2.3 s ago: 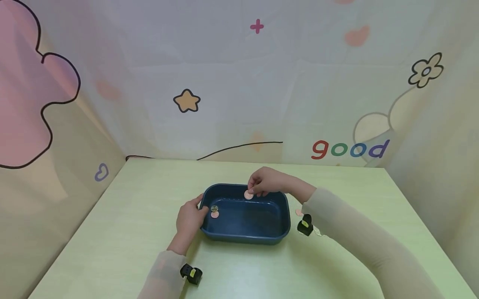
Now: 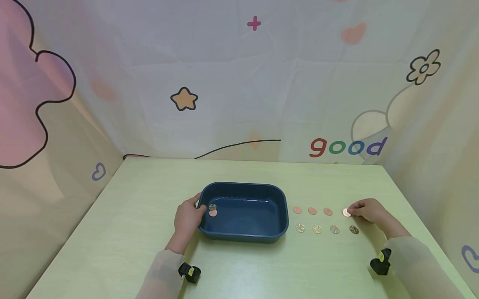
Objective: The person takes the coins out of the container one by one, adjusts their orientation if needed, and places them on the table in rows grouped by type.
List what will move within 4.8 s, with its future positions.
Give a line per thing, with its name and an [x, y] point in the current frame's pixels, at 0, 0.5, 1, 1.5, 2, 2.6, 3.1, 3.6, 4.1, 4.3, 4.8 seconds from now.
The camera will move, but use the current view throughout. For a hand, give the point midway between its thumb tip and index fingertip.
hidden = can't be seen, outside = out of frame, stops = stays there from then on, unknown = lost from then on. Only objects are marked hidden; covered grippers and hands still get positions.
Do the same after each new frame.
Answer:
gold coin: [213, 208] [213, 208] [213, 208] [213, 208] [213, 208] [213, 208] [213, 208] [213, 207] [214, 208] [215, 211] [233, 194]
right hand: [344, 207] [343, 206] [344, 205] [334, 188] [274, 179] [236, 187] [221, 199] [218, 202] [219, 204] [220, 204] [238, 190]

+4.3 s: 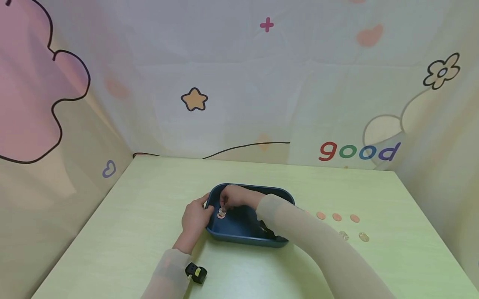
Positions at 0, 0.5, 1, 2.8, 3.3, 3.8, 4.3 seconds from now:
gold coin: [222, 212] [241, 196] [307, 203] hidden hidden [387, 237] [387, 237]
right hand: [227, 205] [246, 191] [306, 199] unknown

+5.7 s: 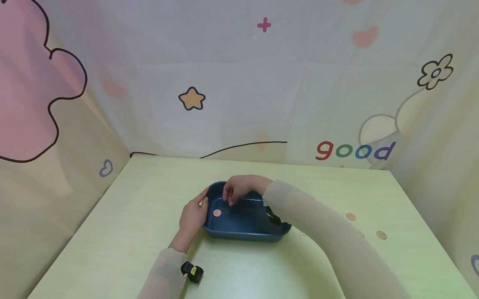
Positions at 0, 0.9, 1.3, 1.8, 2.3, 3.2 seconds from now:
copper coin: [217, 213] [217, 213] [218, 212] [220, 207] [244, 189] hidden
right hand: [231, 199] [221, 208] [222, 207] [224, 202] [248, 185] unknown

